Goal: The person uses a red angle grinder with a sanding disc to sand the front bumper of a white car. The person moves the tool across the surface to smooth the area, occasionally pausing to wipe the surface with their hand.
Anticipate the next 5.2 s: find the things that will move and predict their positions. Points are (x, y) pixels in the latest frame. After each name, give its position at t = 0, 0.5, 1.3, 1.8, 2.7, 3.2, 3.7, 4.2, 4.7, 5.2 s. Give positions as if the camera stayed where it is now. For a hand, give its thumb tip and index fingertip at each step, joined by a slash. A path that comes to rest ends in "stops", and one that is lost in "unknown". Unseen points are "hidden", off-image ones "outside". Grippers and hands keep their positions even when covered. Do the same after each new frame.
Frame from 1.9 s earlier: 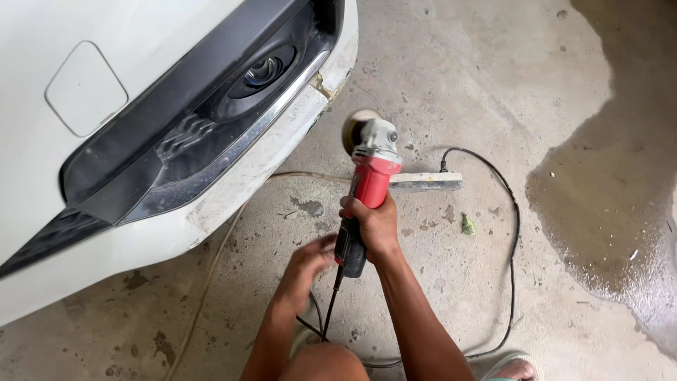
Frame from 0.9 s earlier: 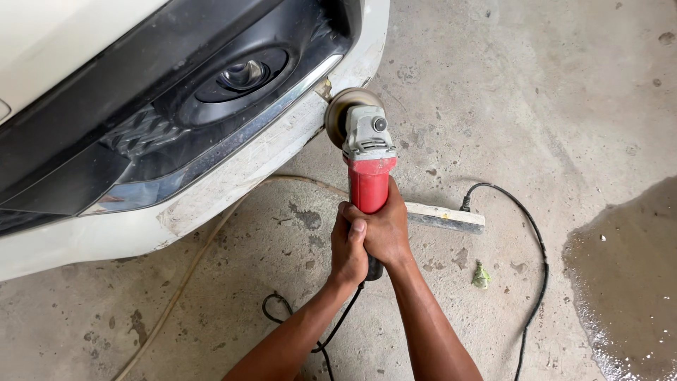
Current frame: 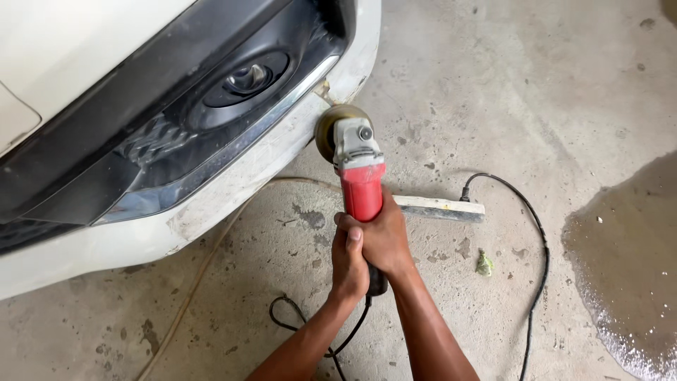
red angle grinder: (362, 193) (360, 179) (356, 163) (358, 163) (357, 178) (362, 181) (348, 174) (347, 171) (373, 170) (395, 203)
left hand: (361, 225)/(368, 217) (350, 208)/(371, 202) (346, 192)/(366, 189) (348, 193)/(368, 200) (336, 206)/(355, 216) (339, 206)/(359, 217) (327, 199)/(357, 195) (326, 199)/(354, 191) (350, 191)/(365, 203) (212, 122)/(167, 54)
right hand: (339, 217)/(360, 202) (338, 194)/(358, 192) (329, 176)/(353, 178) (331, 174)/(354, 180) (333, 186)/(347, 189) (341, 186)/(352, 191) (325, 182)/(346, 186) (324, 180)/(346, 185) (350, 173)/(361, 178) (373, 216)/(381, 202)

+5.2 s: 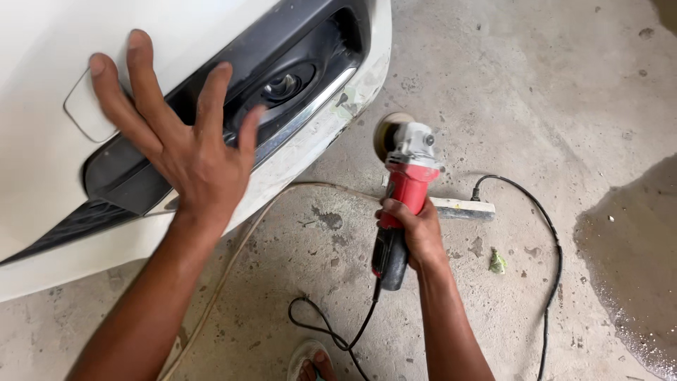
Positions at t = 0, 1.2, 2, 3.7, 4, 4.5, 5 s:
red angle grinder: (406, 193) (379, 150) (374, 151) (377, 160) (377, 151) (388, 170) (377, 150)
left hand: (261, 112)/(228, 64) (370, 165)/(370, 161) (364, 172)/(369, 163) (366, 176)/(375, 168) (366, 169)/(375, 162) (369, 178)/(377, 169) (363, 165)/(371, 158)
right hand: (387, 203)/(394, 193) (354, 163)/(373, 163) (349, 163)/(366, 160) (355, 170)/(369, 168) (352, 160)/(369, 161) (364, 173)/(377, 176) (355, 160)/(371, 159)

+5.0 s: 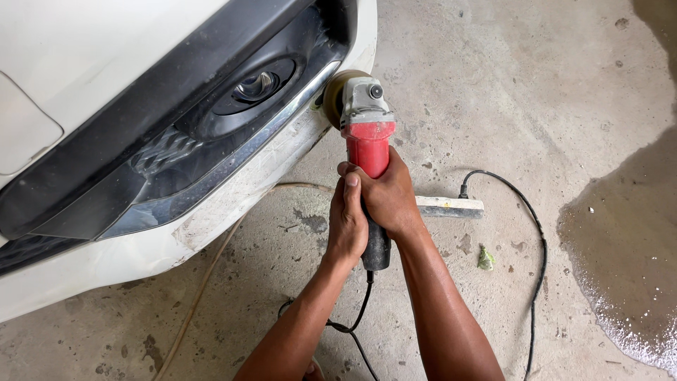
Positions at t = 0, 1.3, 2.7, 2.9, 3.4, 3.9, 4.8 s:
red angle grinder: (367, 153) (356, 172) (352, 168) (350, 167) (351, 168) (375, 163) (381, 164)
left hand: (353, 172)/(359, 161) (340, 187)/(348, 171) (343, 187)/(353, 175) (338, 186)/(351, 174) (336, 185)/(349, 174) (361, 180)/(367, 169) (368, 172)/(370, 169)
right hand: (344, 167)/(360, 164) (335, 187)/(350, 182) (328, 174)/(348, 177) (323, 173)/(345, 176) (324, 172)/(344, 176) (353, 167)/(368, 168) (355, 159)/(368, 166)

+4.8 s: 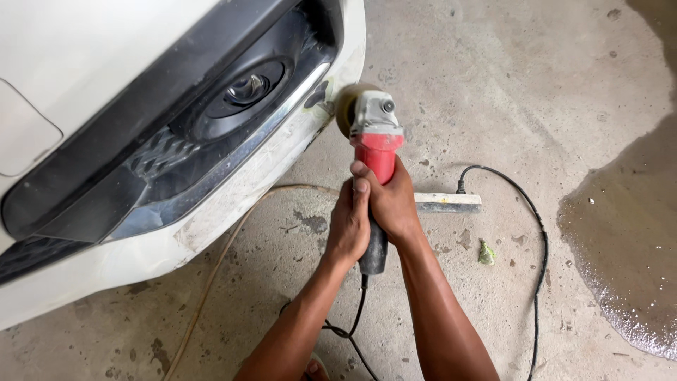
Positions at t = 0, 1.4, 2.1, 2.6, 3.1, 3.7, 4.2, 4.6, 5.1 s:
red angle grinder: (376, 163) (360, 184) (357, 189) (346, 180) (335, 181) (345, 179) (348, 178) (353, 183) (365, 171)
left hand: (362, 171)/(366, 169) (344, 197)/(350, 193) (340, 201)/(347, 190) (327, 199)/(344, 187) (320, 203)/(335, 190) (330, 197)/(348, 189) (342, 192)/(340, 195) (346, 195)/(349, 198) (349, 183)/(358, 178)
right hand: (349, 158)/(363, 165) (340, 184)/(352, 187) (335, 188)/(347, 189) (319, 186)/(342, 188) (308, 190)/(335, 192) (320, 186)/(341, 189) (326, 177)/(335, 188) (328, 179)/(339, 190) (343, 169)/(356, 175)

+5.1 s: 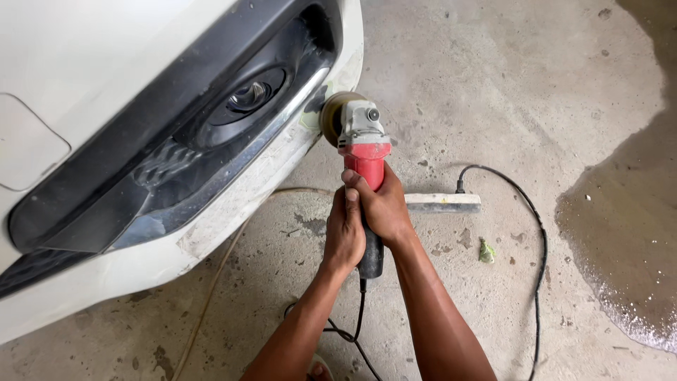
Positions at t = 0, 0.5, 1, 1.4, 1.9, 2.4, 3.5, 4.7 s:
red angle grinder: (364, 171) (367, 157) (374, 160) (380, 172) (373, 162) (393, 183) (353, 173) (348, 200)
left hand: (349, 183)/(357, 177) (352, 168)/(363, 168) (358, 170)/(365, 169) (371, 180)/(361, 166) (364, 175)/(356, 161) (388, 200)/(377, 190) (359, 198)/(347, 179) (361, 226)/(329, 202)
right hand: (342, 170)/(355, 175) (344, 156)/(358, 161) (350, 154)/(361, 161) (357, 170)/(368, 171) (356, 166)/(365, 164) (368, 187)/(381, 183) (327, 191)/(346, 177) (330, 224)/(338, 212)

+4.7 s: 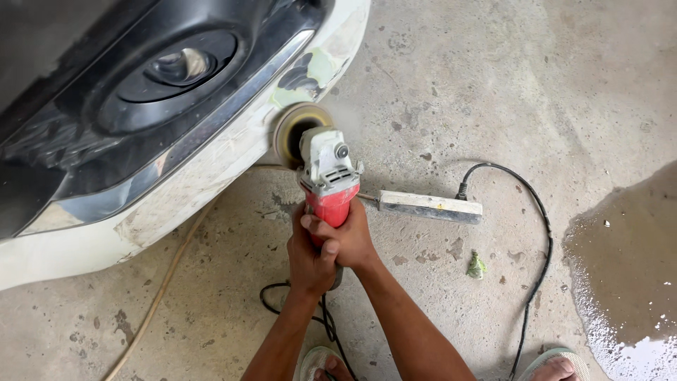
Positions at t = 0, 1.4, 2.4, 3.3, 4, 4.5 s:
red angle grinder: (329, 202) (374, 158) (374, 149) (378, 141) (368, 154) (399, 121)
left hand: (335, 242)/(307, 200) (385, 175)/(351, 154) (392, 173)/(351, 149) (381, 164)/(356, 142) (350, 179)/(349, 152) (381, 146)/(376, 123)
right hand: (305, 225)/(317, 211) (347, 161)/(356, 156) (347, 153)/(354, 152) (353, 149)/(365, 147) (346, 162)/(365, 152) (377, 126)/(393, 124)

